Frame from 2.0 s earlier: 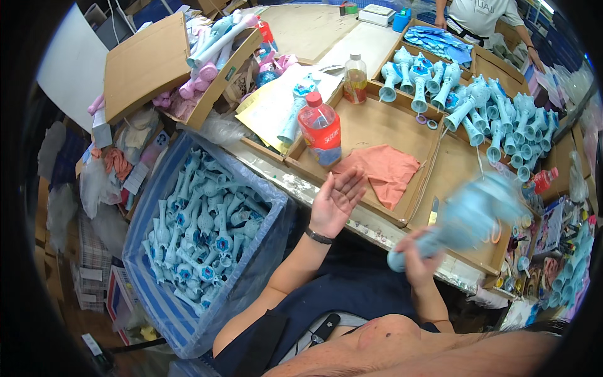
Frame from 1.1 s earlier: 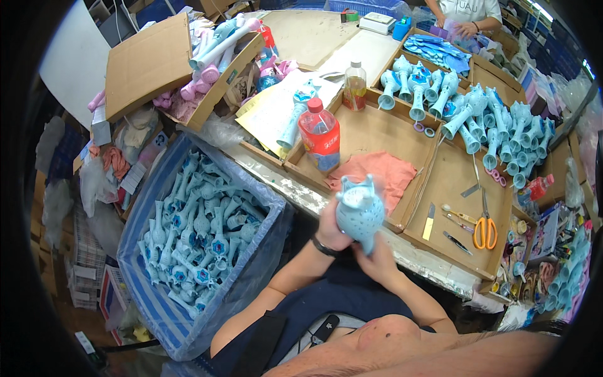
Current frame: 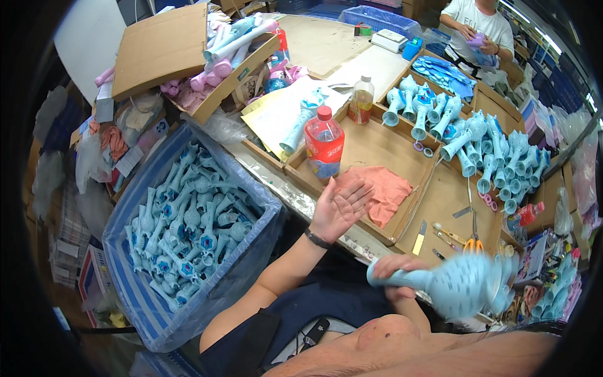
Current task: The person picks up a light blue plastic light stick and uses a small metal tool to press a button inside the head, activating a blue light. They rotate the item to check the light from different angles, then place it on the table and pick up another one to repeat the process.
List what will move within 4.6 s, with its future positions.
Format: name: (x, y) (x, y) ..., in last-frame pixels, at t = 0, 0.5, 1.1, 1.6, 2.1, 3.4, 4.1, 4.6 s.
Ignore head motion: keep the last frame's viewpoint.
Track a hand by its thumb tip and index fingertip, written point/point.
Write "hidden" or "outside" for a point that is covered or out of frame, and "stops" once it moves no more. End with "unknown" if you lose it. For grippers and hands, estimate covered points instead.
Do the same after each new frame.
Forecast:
light blue crown-topped light stick: (448, 283) (371, 227) (401, 241) (359, 227) (363, 228) (423, 282) (415, 216) (349, 218)
left hand: (333, 179)/(364, 180) (336, 178)/(371, 183) (340, 186)/(366, 186) (348, 198)/(369, 196) (344, 191)/(365, 191) (328, 186)/(350, 184) (322, 182)/(345, 179) (331, 199)/(361, 213)
right hand: (389, 277)/(386, 257) (362, 254)/(359, 249) (371, 259)/(368, 247) (346, 253)/(349, 247) (351, 256)/(351, 249) (389, 282)/(381, 258) (386, 236)/(385, 233) (411, 245)/(414, 239)

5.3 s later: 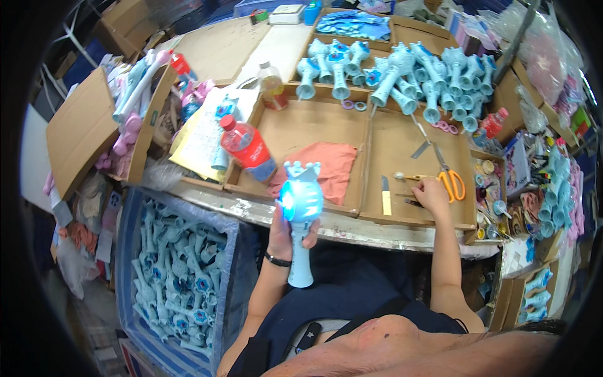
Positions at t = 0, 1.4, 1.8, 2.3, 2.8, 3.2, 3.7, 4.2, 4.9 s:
light blue crown-topped light stick: (301, 215) (298, 227) (296, 228) (295, 224) (296, 225) (294, 226) (304, 229) (316, 224) (323, 228)
metal safety pin: (413, 195) (349, 217) (352, 211) (347, 209) (324, 265) (316, 256) (319, 252) (337, 242) (352, 256)
left hand: (270, 202)/(316, 201) (266, 216)/(327, 210) (267, 220)/(326, 211) (274, 227)/(322, 205) (260, 222)/(328, 210) (267, 215)/(301, 197) (275, 220)/(309, 196) (288, 239)/(322, 219) (319, 257)/(308, 203)
right hand: (415, 190)/(422, 190) (348, 228)/(351, 230) (357, 217)/(352, 220) (354, 217)/(352, 212) (347, 261)/(345, 259) (342, 259)/(337, 254) (348, 255)/(344, 247) (359, 238)/(360, 228) (362, 240)/(365, 237)

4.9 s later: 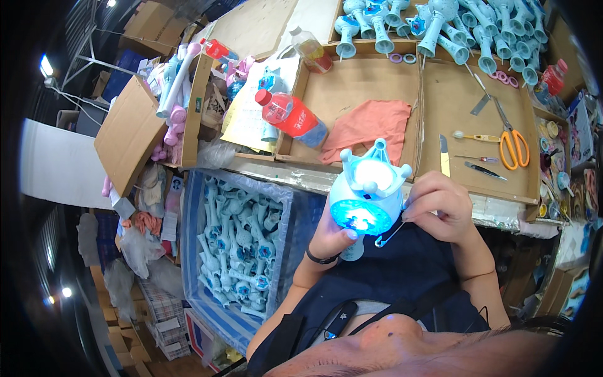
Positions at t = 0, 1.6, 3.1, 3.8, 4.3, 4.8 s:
light blue crown-topped light stick: (366, 199) (385, 202) (387, 216) (378, 218) (366, 223) (376, 221)
metal safety pin: (392, 234) hidden hidden (447, 223) (420, 235) hidden
left hand: (355, 233)/(353, 171) (383, 244)/(350, 178) (385, 266)/(352, 186) (377, 262)/(341, 192) (361, 241)/(332, 184) (382, 264)/(341, 195)
right hand: (406, 215)/(407, 213) (417, 189)/(413, 178) (429, 202)/(426, 197) (475, 224)/(482, 215) (417, 242)/(428, 228) (422, 236)/(429, 223)

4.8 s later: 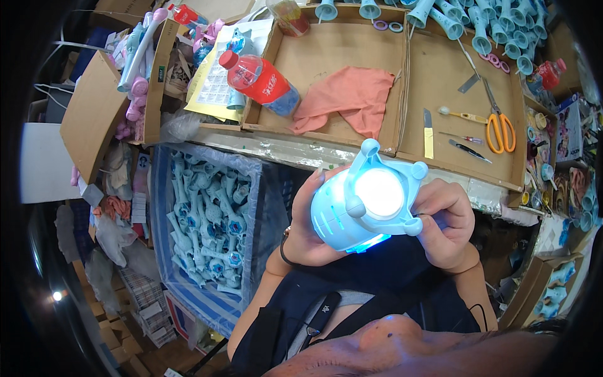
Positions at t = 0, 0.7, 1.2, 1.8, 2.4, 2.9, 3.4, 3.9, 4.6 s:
light blue crown-topped light stick: (359, 205) (364, 197) (371, 192) (370, 193) (370, 189) (372, 194) (374, 198) (373, 200) (377, 194)
metal safety pin: hidden hidden hidden (402, 227) (403, 226) (406, 231) (408, 240) (404, 243) (408, 236)
left hand: (364, 251)/(318, 175) (369, 249)/(322, 167) (371, 249)/(327, 161) (368, 246)/(323, 158) (370, 244)/(331, 159) (370, 245)/(329, 160) (372, 252)/(335, 168) (372, 251)/(333, 166) (370, 253)/(335, 161)
right hand: (411, 223)/(421, 210) (418, 210)/(423, 197) (422, 201)/(434, 190) (420, 217)/(422, 201) (415, 204)/(418, 201) (418, 207)/(417, 202) (420, 224)/(420, 212) (420, 228)/(422, 213) (420, 219)/(423, 209)

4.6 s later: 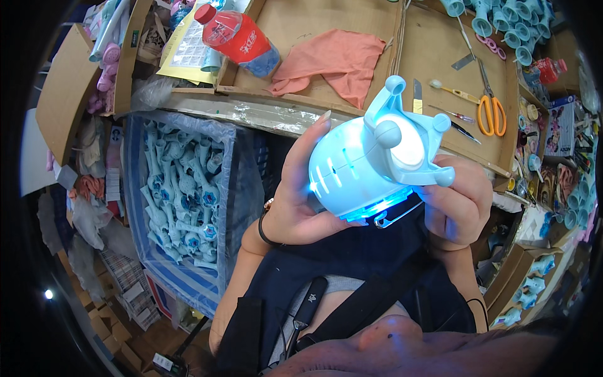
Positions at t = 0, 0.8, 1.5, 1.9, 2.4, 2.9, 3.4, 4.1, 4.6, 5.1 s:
light blue crown-topped light stick: (367, 164) (367, 172) (362, 167) (364, 174) (362, 169) (359, 177) (364, 173) (362, 183) (368, 172) (371, 169)
metal safety pin: (401, 214) (401, 224) (397, 213) (400, 228) (394, 227) (390, 238) (395, 228) (388, 244) (396, 227) (405, 220)
left hand: (357, 231)/(320, 122) (358, 251)/(326, 132) (356, 228)/(318, 127) (358, 252)/(326, 134) (355, 235)/(319, 130) (353, 235)/(318, 132) (357, 231)/(320, 130) (355, 229)/(324, 141) (357, 235)/(327, 129) (361, 235)/(324, 124)
right hand: (415, 196)/(421, 185) (411, 200)/(417, 196) (415, 190)/(420, 179) (413, 196)/(419, 187) (414, 203)/(418, 186) (415, 217)/(416, 195) (417, 210)/(420, 192) (417, 226)/(418, 204) (421, 213)/(422, 194) (425, 197)/(431, 183)

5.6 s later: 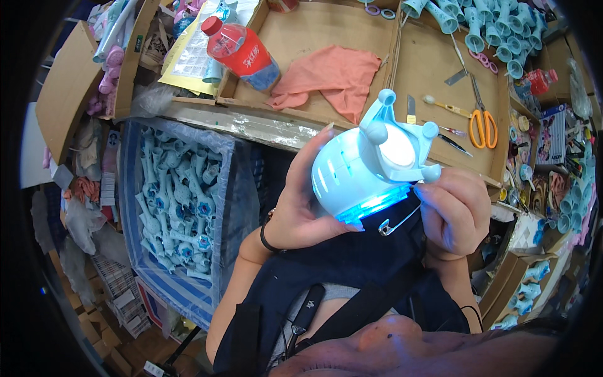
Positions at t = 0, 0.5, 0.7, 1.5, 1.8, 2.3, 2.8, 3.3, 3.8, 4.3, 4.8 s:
light blue crown-topped light stick: (366, 168) (368, 178) (366, 182) (361, 190) (367, 183) (369, 186) (367, 193) (329, 193) (353, 172) (355, 172) (365, 177)
metal safety pin: (400, 221) (404, 227) (402, 231) (389, 245) (404, 229) (409, 237) (404, 248) (354, 248) (378, 214) (394, 205) (405, 211)
left hand: (358, 236)/(324, 132) (356, 239)/(326, 139) (356, 239)/(327, 142) (355, 235)/(333, 141) (357, 227)/(340, 141) (360, 231)/(341, 144) (355, 236)/(340, 150) (317, 189)/(325, 140) (350, 219)/(329, 137) (350, 222)/(318, 138) (353, 217)/(331, 146)
right hand: (419, 190)/(425, 185) (417, 192)/(424, 189) (415, 195)/(422, 193) (410, 215)/(413, 209) (414, 195)/(423, 195) (413, 197)/(422, 200) (413, 207)/(421, 207) (383, 241)/(379, 235) (397, 197)/(401, 192) (406, 176)/(415, 172) (411, 172)/(420, 167)

